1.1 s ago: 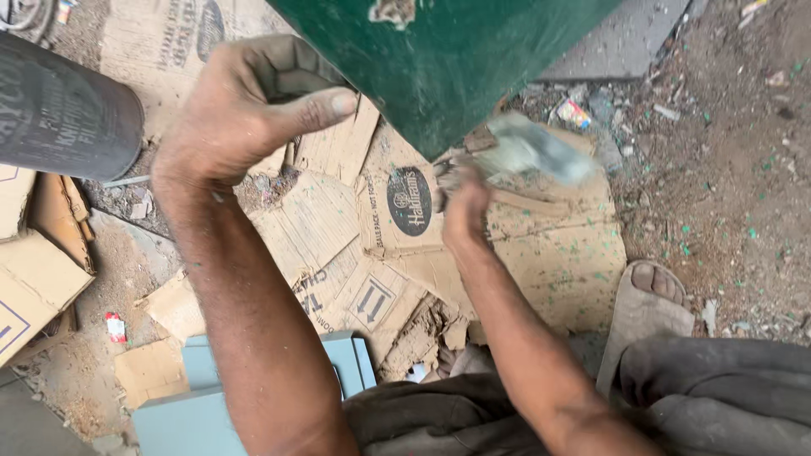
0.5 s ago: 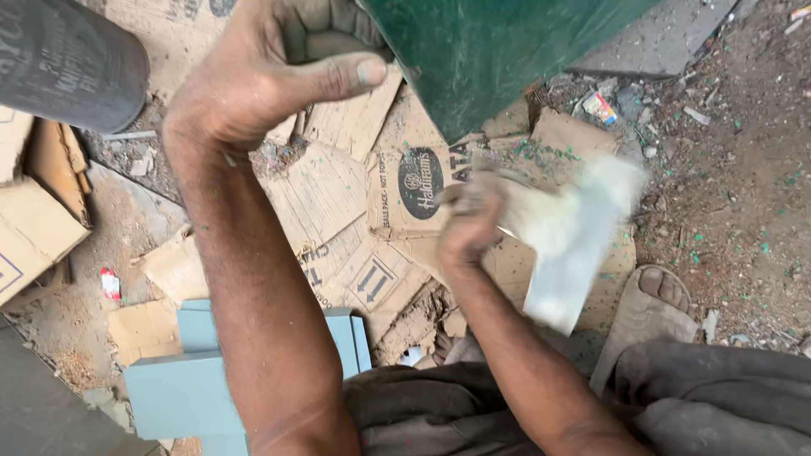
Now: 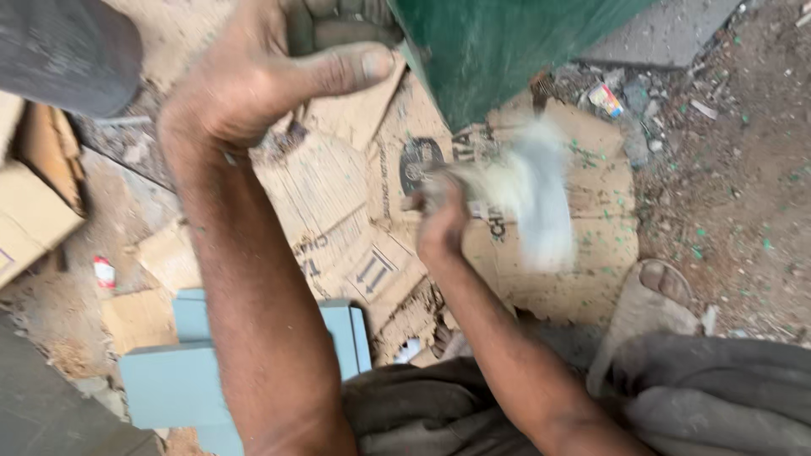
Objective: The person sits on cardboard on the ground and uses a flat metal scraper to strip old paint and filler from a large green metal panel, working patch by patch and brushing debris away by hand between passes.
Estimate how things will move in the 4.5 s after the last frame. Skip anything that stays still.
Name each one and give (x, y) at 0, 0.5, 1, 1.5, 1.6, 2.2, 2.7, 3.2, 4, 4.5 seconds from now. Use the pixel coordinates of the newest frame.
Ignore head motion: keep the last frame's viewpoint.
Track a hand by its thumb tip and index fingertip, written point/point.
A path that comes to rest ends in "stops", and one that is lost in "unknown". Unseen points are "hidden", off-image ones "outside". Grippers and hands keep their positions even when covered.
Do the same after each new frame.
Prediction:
flat metal scraper: (526, 190) (492, 173) (513, 161) (569, 127) (612, 194) (604, 141) (545, 135) (534, 134) (518, 136) (455, 171)
left hand: (368, 75)/outside (371, 81)/outside (386, 75)/(394, 6) outside outside (480, 188)/(457, 161) (546, 125)/(542, 137) (526, 119)/(526, 127) (515, 134)/(499, 146) (468, 172)/(463, 164)
right hand: (465, 189)/(456, 181) (456, 184)/(444, 173) (459, 168)/(448, 159) (505, 145)/(488, 144) (536, 150)/(523, 137) (557, 136)/(591, 145) (520, 160)/(527, 137) (518, 142)/(510, 149) (507, 135)/(490, 135) (490, 145)/(477, 157)

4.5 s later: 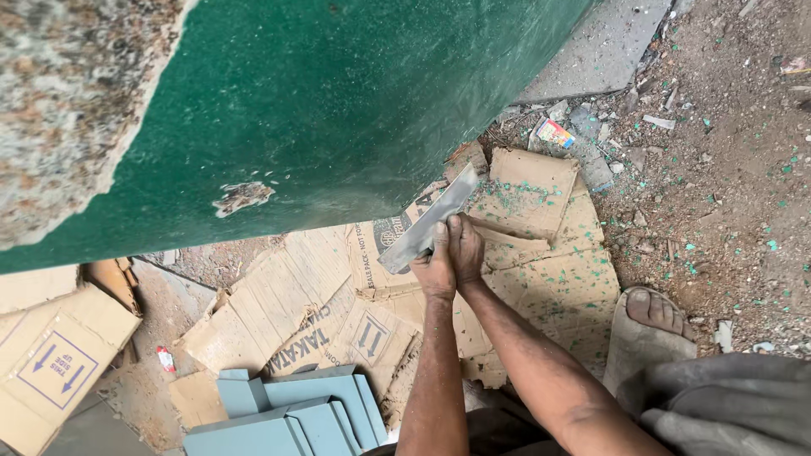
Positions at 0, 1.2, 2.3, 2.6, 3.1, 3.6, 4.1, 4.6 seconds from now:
flat metal scraper: (431, 222) (437, 209) (555, 101) (570, 74) (528, 105) (589, 67) (597, 31) (594, 39)
left hand: (442, 221)/(439, 212) (441, 210)/(442, 208) (541, 116)/(545, 103) (531, 101)/(555, 79) (505, 136)/(535, 107) (546, 121)/(571, 103) (530, 104)/(554, 92) (519, 119)/(538, 106)
right hand: (456, 192)/(451, 202) (446, 179)/(437, 197) (556, 143)/(557, 130) (587, 99)/(624, 73) (554, 118)/(570, 96) (587, 104)/(606, 97) (599, 81)/(605, 71) (586, 80)/(600, 66)

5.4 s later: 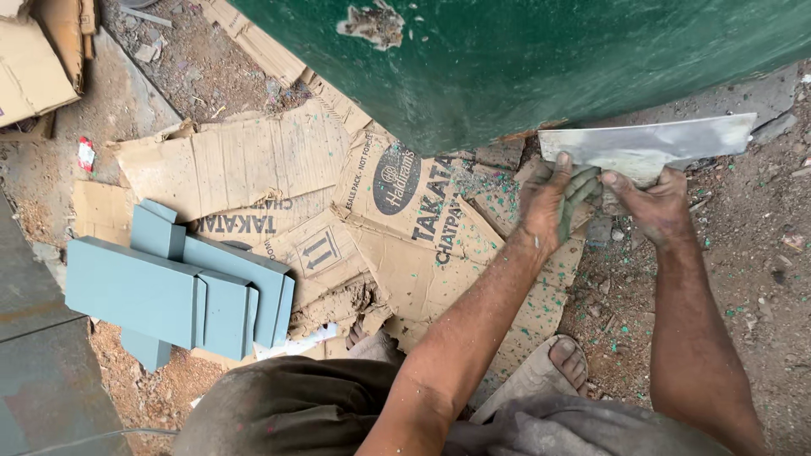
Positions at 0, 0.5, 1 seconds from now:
left hand: (566, 154)/(575, 161) (564, 142)/(568, 142) (566, 147)/(571, 153)
right hand: (595, 162)/(600, 145) (596, 155)/(607, 127) (600, 162)/(605, 147)

